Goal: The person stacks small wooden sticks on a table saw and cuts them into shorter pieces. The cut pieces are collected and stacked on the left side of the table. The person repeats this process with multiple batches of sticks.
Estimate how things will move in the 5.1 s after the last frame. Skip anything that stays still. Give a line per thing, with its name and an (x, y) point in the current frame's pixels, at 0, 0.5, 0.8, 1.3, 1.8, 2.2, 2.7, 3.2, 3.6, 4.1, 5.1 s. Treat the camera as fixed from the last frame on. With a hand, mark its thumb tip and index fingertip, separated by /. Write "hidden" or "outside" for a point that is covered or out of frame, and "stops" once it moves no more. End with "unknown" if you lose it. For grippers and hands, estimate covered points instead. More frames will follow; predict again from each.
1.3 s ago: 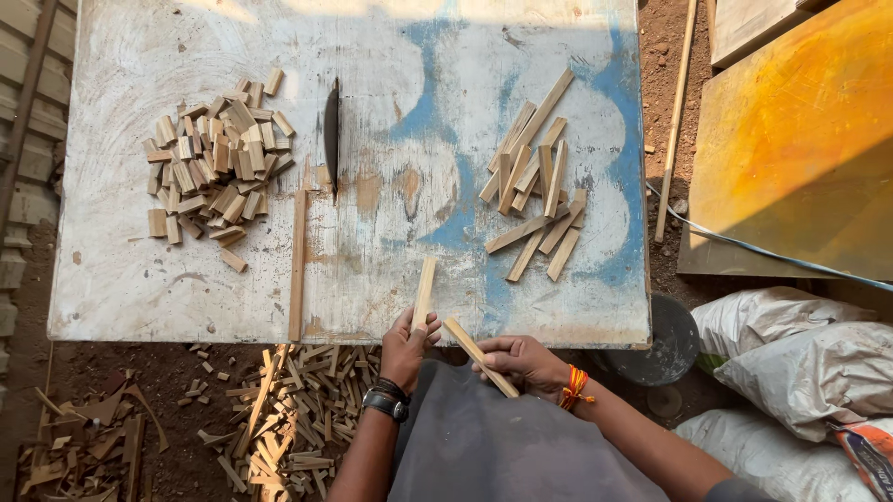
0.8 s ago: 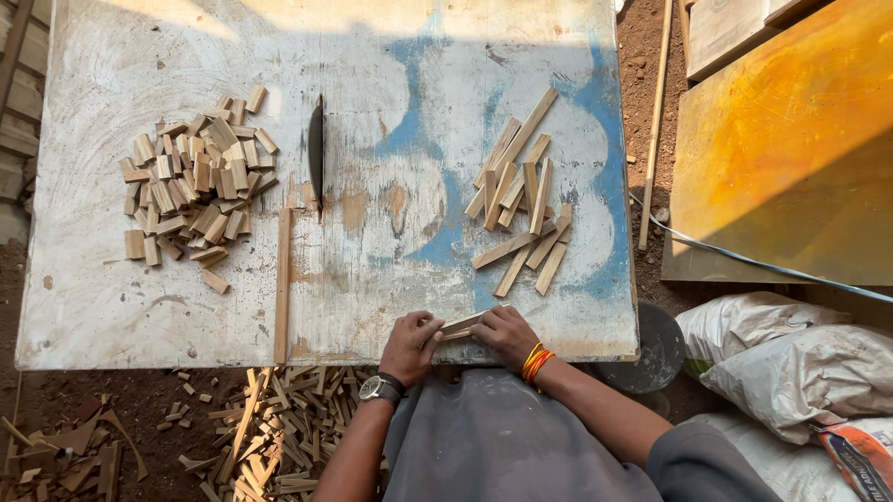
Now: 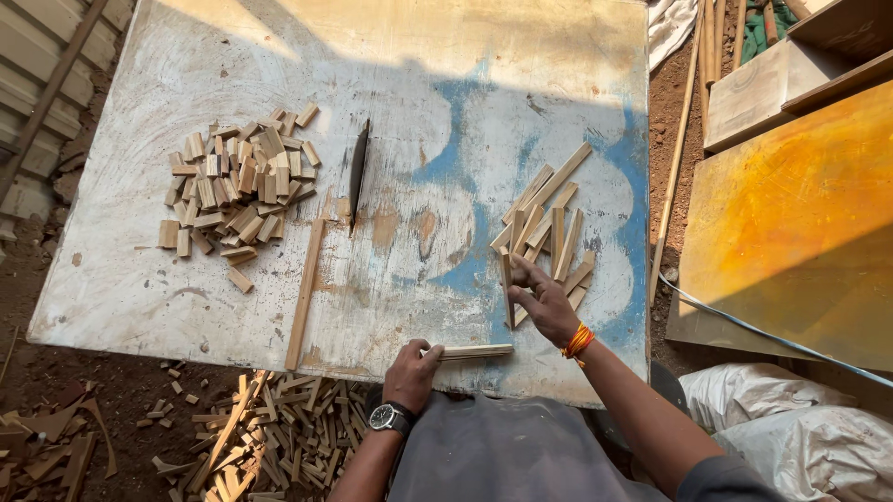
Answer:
bundle of thin wooden sticks: (469, 351) (464, 354) (453, 347) (455, 344) (450, 349) (471, 348) (477, 344) (479, 341) (474, 337) (462, 337) (480, 336)
short brown wooden stick: (507, 287) (464, 320) (452, 337) (453, 334) hidden hidden hidden hidden hidden hidden hidden
pair of short wooden sticks: (523, 230) (523, 230) (523, 230) (523, 230) (523, 230) (523, 230) (519, 252) (507, 260) (452, 290) (446, 322) (468, 322)
left hand: (434, 361)/(442, 349) (435, 361)/(432, 344) (439, 359)/(424, 323) (444, 354)/(431, 325) (439, 362)/(432, 324) (436, 362)/(439, 339) (440, 358)/(443, 335) (444, 357)/(444, 333) (447, 353)/(429, 321) (439, 355)/(404, 315) (448, 356)/(442, 322)
right hand: (513, 292)/(509, 262) (472, 326)/(466, 315) (470, 342)/(460, 332) (472, 339)/(465, 329) (468, 360)/(452, 335) (529, 240)/(497, 226) (533, 266)/(518, 233) (514, 270)/(509, 255) (473, 293)/(479, 254) (478, 322)/(467, 311) (531, 214)/(519, 203)

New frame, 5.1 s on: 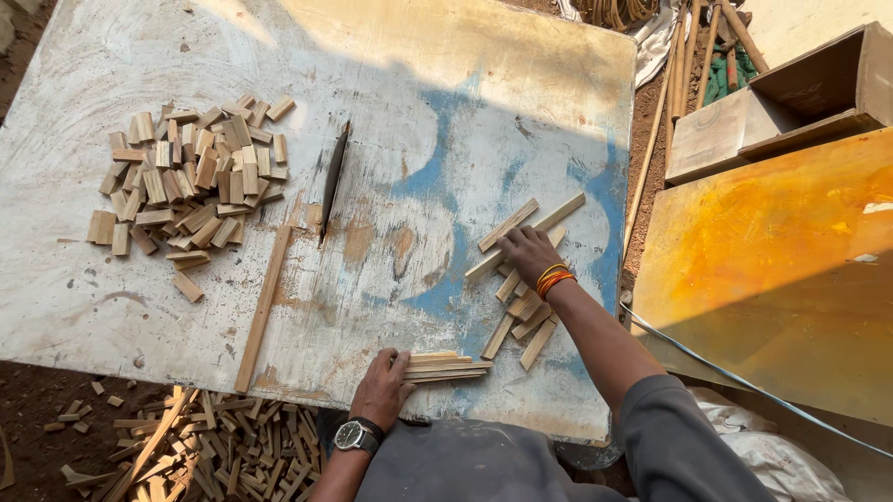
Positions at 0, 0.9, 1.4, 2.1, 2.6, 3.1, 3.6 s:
bundle of thin wooden sticks: (445, 368) (418, 364) stops
long wooden stick: (525, 238) (454, 306) (456, 288) (500, 135) stops
short flat wooden stick: (508, 224) (508, 224) (508, 224) (508, 224) (521, 224) (524, 268) (516, 266)
left hand: (411, 387)/(407, 351) (386, 389)/(378, 354) stops
right hand: (508, 249)/(496, 236) (472, 337)/(465, 304) (449, 321)/(454, 280) (513, 188)/(527, 172) (530, 244)/(525, 213) (534, 273)/(514, 262) (543, 264)/(533, 256)

